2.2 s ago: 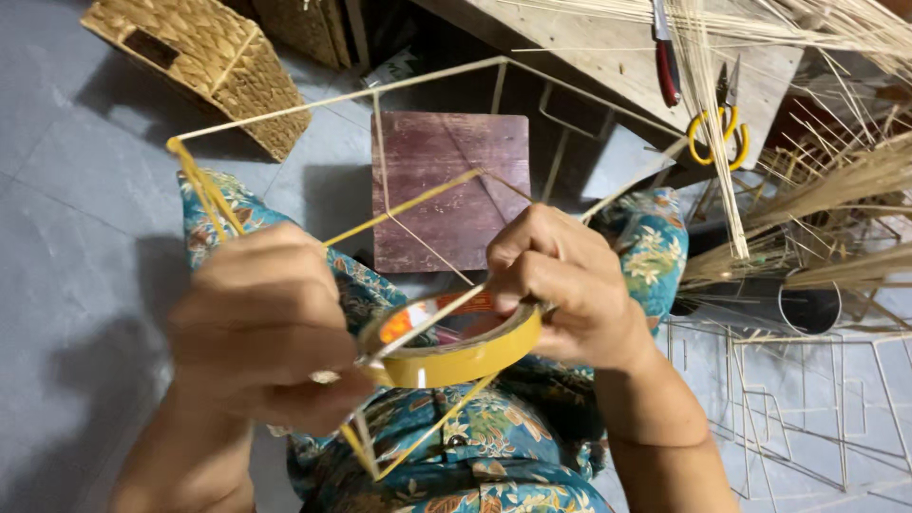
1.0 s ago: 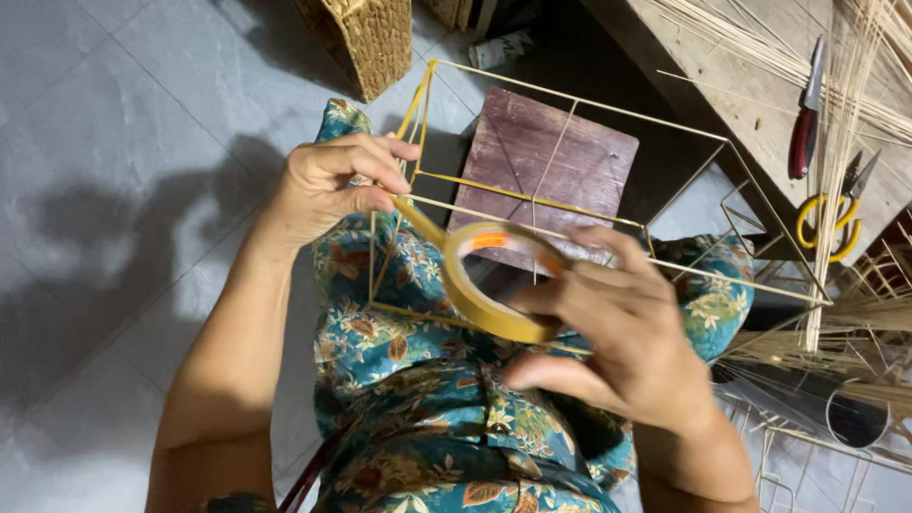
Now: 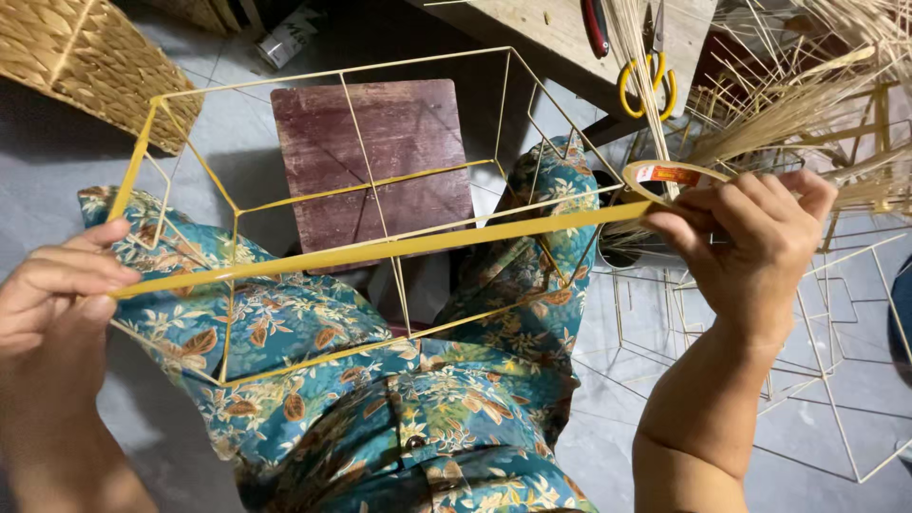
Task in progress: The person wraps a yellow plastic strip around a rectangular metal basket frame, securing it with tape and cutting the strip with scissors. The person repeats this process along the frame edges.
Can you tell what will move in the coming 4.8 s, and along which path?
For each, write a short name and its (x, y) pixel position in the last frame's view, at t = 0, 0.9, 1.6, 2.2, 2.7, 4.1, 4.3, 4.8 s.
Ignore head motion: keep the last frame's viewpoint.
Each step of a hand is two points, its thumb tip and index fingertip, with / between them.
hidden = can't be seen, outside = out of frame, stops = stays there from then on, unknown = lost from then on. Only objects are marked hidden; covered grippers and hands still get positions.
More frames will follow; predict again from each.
rectangular metal basket frame: (378, 214) (364, 205) (351, 207) (355, 205) (366, 203) (359, 217) (360, 233) (402, 250)
roll of yellow tape: (681, 190) (642, 182) (636, 180) (642, 183) (639, 182) (657, 238) (676, 307) (497, 380)
left hand: (110, 292)/(108, 298) (113, 277)/(137, 272) (259, 241)/(253, 241) (287, 248)/(282, 239) (291, 244)/(262, 251) (649, 263)/(597, 248) (642, 363)/(578, 332) (425, 456)/(394, 418)
right hand: (638, 220)/(689, 207) (606, 177)/(602, 166) (390, 230)/(404, 218) (451, 214)/(461, 202) (392, 230)/(416, 221) (657, 262)/(665, 248) (667, 300)/(673, 280) (504, 403)/(534, 354)

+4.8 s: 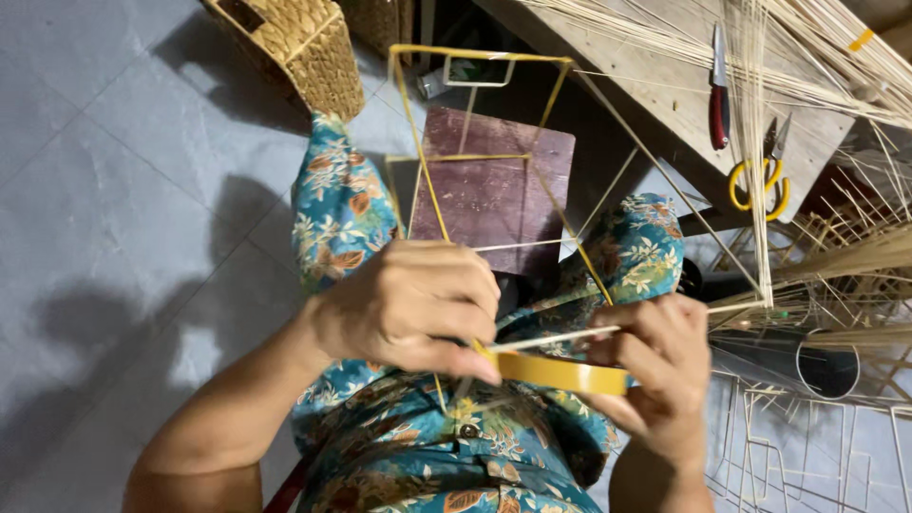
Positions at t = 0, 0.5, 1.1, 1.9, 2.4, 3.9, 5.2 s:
rectangular metal basket frame: (520, 221) (494, 213) (500, 216) (502, 222) (502, 217) (506, 209) (505, 210)
roll of yellow tape: (559, 368) (456, 334) (702, 388) (735, 329) (708, 310) (688, 308) (685, 306)
left hand: (490, 386)/(475, 345) (391, 316)/(391, 294) (391, 318)/(386, 304) (368, 297)/(367, 296) (437, 321)/(440, 308) (598, 322)/(599, 299) (479, 310)/(480, 283)
right hand: (559, 389)/(598, 356) (462, 367)/(498, 333) (721, 470)/(736, 422) (694, 358)/(751, 351) (664, 339)/(678, 311) (670, 323)/(690, 307) (669, 312)/(687, 304)

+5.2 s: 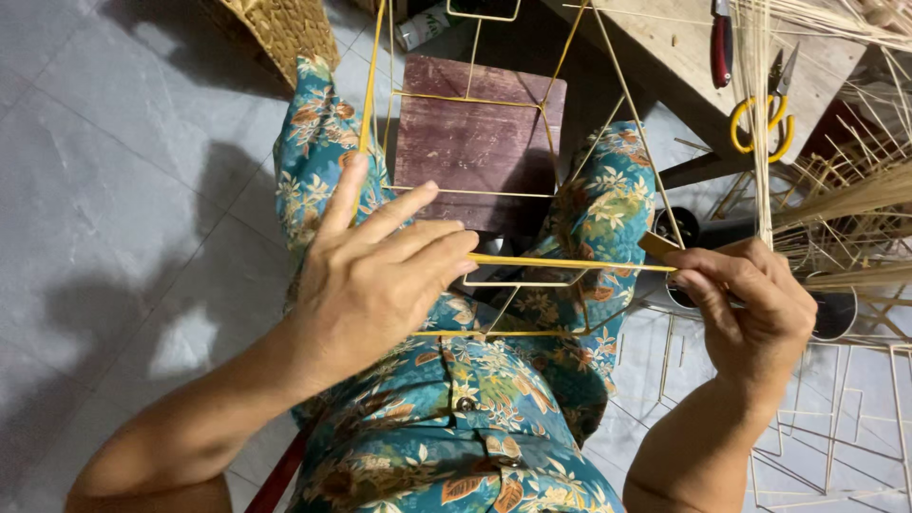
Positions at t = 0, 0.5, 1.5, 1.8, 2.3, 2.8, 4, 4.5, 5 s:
rectangular metal basket frame: (492, 164) (497, 153) (451, 173) (450, 186) (505, 153) (482, 152) (483, 150) (485, 139) (478, 144)
roll of yellow tape: (684, 256) (700, 271) (536, 287) (500, 248) (378, 190) (449, 215) (759, 192) (723, 196) (711, 197)
left hand: (468, 272)/(468, 245) (678, 272)/(668, 268) (476, 343)/(409, 291) (415, 248)/(394, 215) (332, 160)/(339, 150) (325, 176)/(326, 156) (253, 162)/(252, 169) (281, 153)/(295, 145) (432, 166)/(428, 162)
right hand: (668, 264)/(686, 254) (691, 262)/(704, 245) (548, 284)/(565, 259) (507, 230)/(545, 219) (403, 220)/(424, 190) (466, 306)/(478, 239) (732, 196)/(774, 202) (718, 182)/(711, 167) (701, 179)/(715, 170)

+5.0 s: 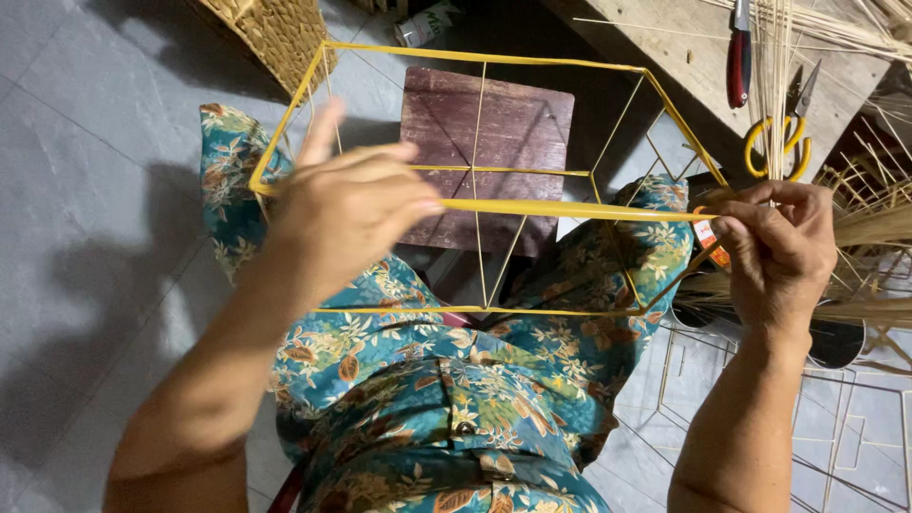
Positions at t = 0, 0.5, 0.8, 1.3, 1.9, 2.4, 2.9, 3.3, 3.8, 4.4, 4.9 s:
rectangular metal basket frame: (482, 178) (485, 178) (482, 181) (481, 181) (478, 180) (479, 181) (474, 178) (457, 181) (464, 177) (462, 169) (463, 166)
roll of yellow tape: (724, 235) (712, 230) (700, 228) (694, 226) (692, 231) (689, 227) (675, 221) (683, 233) (679, 217) (637, 212) (675, 215)
bundle of thin pale reeds: (775, 100) (775, 100) (775, 100) (775, 100) (775, 100) (775, 100) (775, 100) (775, 100) (775, 100) (797, 117) (782, 115)
left hand: (434, 208)/(429, 203) (499, 221)/(460, 220) (376, 207)/(368, 197) (602, 214)/(598, 205) (681, 218)/(647, 212) (370, 200)/(343, 194) (486, 222)/(499, 195) (679, 213)/(675, 203) (691, 205)/(641, 199) (721, 205)/(675, 179) (696, 205)/(670, 201)
right hand: (714, 216)/(730, 207) (711, 221)/(723, 214) (697, 212)/(706, 212) (691, 209)/(696, 196) (707, 211)/(702, 200) (719, 207)/(707, 204) (705, 204)/(698, 189) (683, 232)/(715, 192) (704, 228)/(705, 203) (745, 193)/(794, 177) (729, 168)/(733, 174)

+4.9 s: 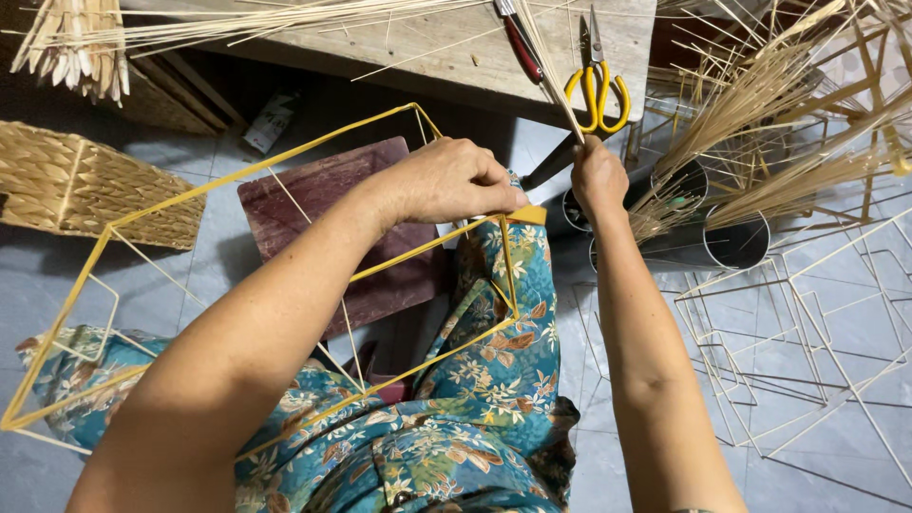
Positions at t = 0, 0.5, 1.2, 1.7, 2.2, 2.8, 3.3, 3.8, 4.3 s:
rectangular metal basket frame: (292, 271) (295, 272) (291, 272) (288, 270) (290, 274) (286, 280) (300, 283) (334, 263) (259, 182)
roll of yellow tape: (513, 215) (530, 203) (545, 159) (575, 146) (596, 155) (604, 144) (436, 43) (72, 169) outside
yellow-handled scissors: (596, 83) (594, 81) (608, 81) (658, 134) (590, 298) (576, 270) (553, 183) (564, 177) (529, 265)
bundle of thin pale reeds: (556, 86) (543, 109) stops
left hand: (518, 202)/(509, 201) (511, 209)/(502, 205) (522, 202)/(514, 188) (527, 194)/(537, 167) (527, 192)/(546, 174) (528, 177)/(544, 162) (455, 30)/(441, 28) (154, 214)/(54, 186) (70, 348)/outside
right hand: (569, 133)/(579, 135) (601, 79)/(608, 65) (595, 91)/(658, 22) (640, 138)/(665, 94) (569, 323)/(575, 268) (547, 276)/(554, 229) (508, 192)/(539, 173) (532, 182)/(535, 163) (502, 227)/(506, 211)

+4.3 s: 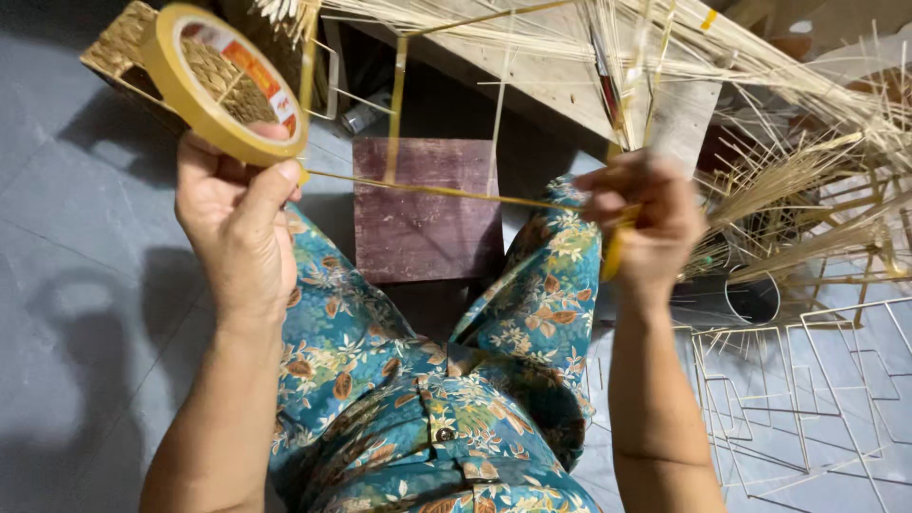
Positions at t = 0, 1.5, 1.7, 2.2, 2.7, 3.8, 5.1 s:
rectangular metal basket frame: (463, 93) (450, 215) (451, 208) (456, 204) (485, 205) (509, 201) (466, 215)
roll of yellow tape: (225, 86) (342, 229) (342, 235) (342, 237) (136, 235) (514, 302) (630, 288)
yellow-handled scissors: (621, 221) (720, 229) (677, 178) (669, 158) stops
left hand: (289, 163)/(243, 131) (357, 284)/(352, 258) (356, 289)/(346, 261) (358, 297)/(344, 263) (225, 336)/(187, 298) (417, 257)/(444, 201) (428, 265)/(431, 229)
right hand: (608, 187)/(623, 168) (715, 185)/(711, 177) (664, 169)/(679, 161) (661, 146)/(682, 123) (724, 303)/(714, 272) (603, 339)/(547, 334) (651, 331)/(655, 299)

